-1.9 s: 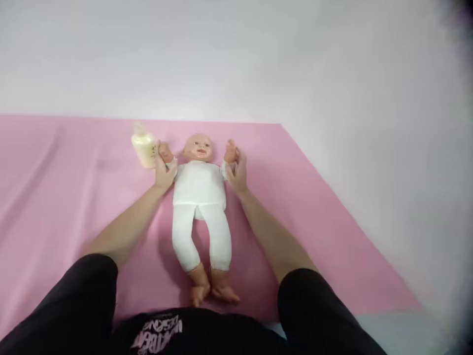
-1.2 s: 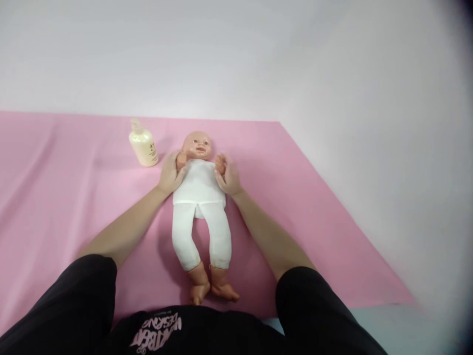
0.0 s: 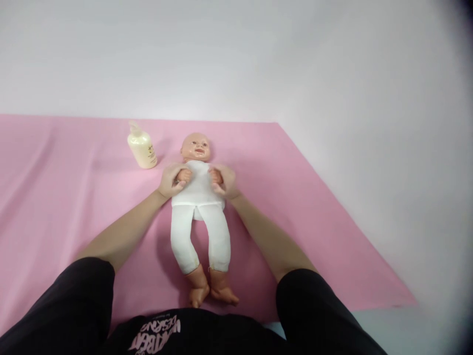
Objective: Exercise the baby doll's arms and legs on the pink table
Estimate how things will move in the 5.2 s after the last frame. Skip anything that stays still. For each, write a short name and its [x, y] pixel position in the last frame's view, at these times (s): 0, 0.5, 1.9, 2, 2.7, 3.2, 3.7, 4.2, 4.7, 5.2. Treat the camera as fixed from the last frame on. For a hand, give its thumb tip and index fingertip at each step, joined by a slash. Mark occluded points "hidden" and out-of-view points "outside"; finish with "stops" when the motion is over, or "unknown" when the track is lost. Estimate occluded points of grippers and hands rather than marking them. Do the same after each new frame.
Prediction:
left hand: [187, 180]/[190, 173] [193, 183]/[193, 166] [194, 187]/[189, 178] [191, 180]/[187, 168] [177, 162]/[175, 157] [176, 160]/[164, 148] [193, 189]/[190, 180] [178, 161]/[170, 147] [177, 160]/[173, 153] [192, 186]/[190, 177]
right hand: [210, 184]/[208, 167] [205, 184]/[203, 166] [205, 187]/[207, 179] [209, 180]/[209, 168] [223, 162]/[228, 152] [219, 168]/[234, 149] [206, 183]/[209, 179] [226, 161]/[227, 147] [227, 159]/[227, 153] [209, 182]/[208, 165]

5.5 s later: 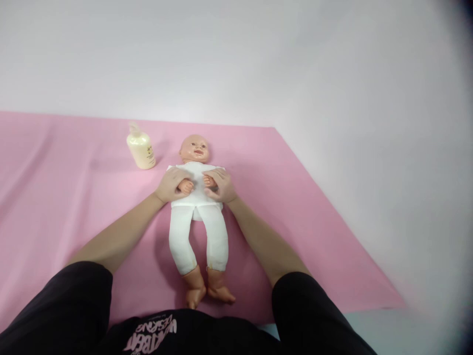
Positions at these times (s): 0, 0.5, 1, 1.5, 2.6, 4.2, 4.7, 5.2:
left hand: [193, 189]/[191, 179] [177, 165]/[170, 150] [178, 166]/[172, 151] [196, 194]/[195, 185] [178, 166]/[170, 153] [177, 166]/[168, 151] [175, 166]/[168, 153] [190, 190]/[190, 181]
right hand: [203, 188]/[200, 173] [218, 166]/[223, 150] [217, 167]/[223, 156] [200, 190]/[197, 182] [217, 167]/[229, 152] [218, 168]/[225, 153] [222, 172]/[225, 155] [203, 196]/[199, 177]

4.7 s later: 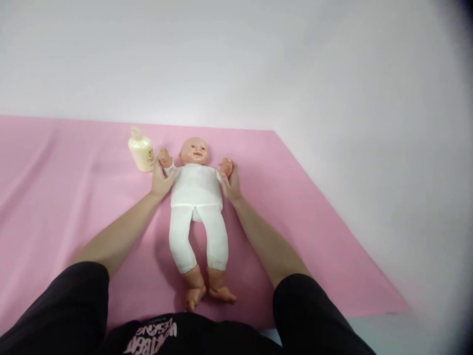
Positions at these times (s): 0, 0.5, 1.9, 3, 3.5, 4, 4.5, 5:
left hand: [175, 168]/[168, 155] [190, 192]/[190, 183] [186, 182]/[185, 172] [176, 167]/[172, 157] [179, 168]/[166, 155] [187, 184]/[186, 178] [191, 194]/[188, 186] [183, 172]/[179, 159]
right hand: [221, 174]/[225, 158] [203, 197]/[199, 179] [215, 177]/[220, 161] [222, 169]/[219, 164] [220, 169]/[232, 155] [210, 186]/[212, 170] [205, 192]/[206, 184] [215, 174]/[221, 156]

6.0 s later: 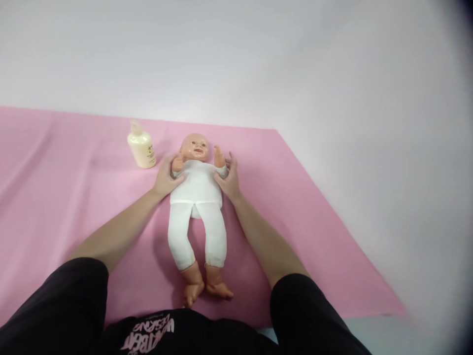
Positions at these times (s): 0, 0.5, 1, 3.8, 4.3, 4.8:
left hand: [186, 174]/[178, 156] [193, 194]/[191, 182] [193, 192]/[192, 183] [183, 181]/[184, 169] [184, 183]/[184, 170] [157, 158]/[151, 154]
right hand: [213, 172]/[227, 153] [201, 193]/[200, 180] [198, 191]/[198, 181] [220, 207]/[208, 210] [214, 196]/[205, 202] [235, 260]/[213, 255]

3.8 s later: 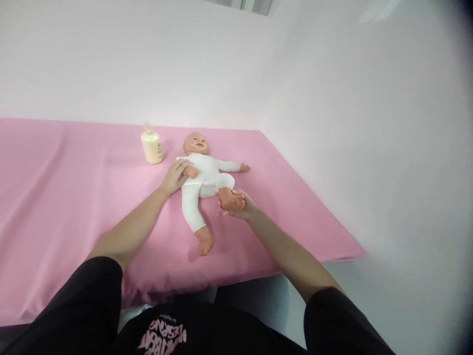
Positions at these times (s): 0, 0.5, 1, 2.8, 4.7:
left hand: [190, 174]/[190, 164] [191, 175]/[191, 165] [166, 157]/[159, 153] stops
right hand: [226, 192]/[216, 195] [219, 183]/[211, 190] [244, 228]/[224, 230] [244, 228]/[222, 224] unknown

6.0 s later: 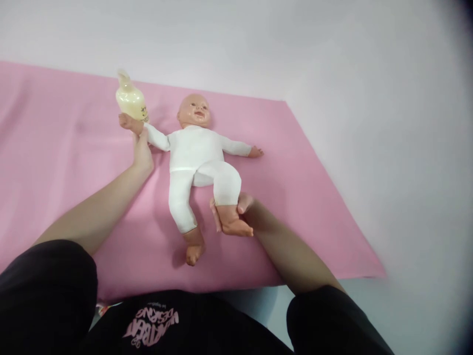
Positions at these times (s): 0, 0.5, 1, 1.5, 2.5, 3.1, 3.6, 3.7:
left hand: [144, 127]/[144, 123] [136, 128]/[142, 124] [150, 127]/[149, 120] [188, 159]/[190, 143] stops
right hand: [243, 211]/[214, 214] [237, 239]/[206, 232] [248, 204]/[218, 203] [227, 176]/[210, 179] [229, 177]/[211, 183] [224, 171]/[211, 181] stops

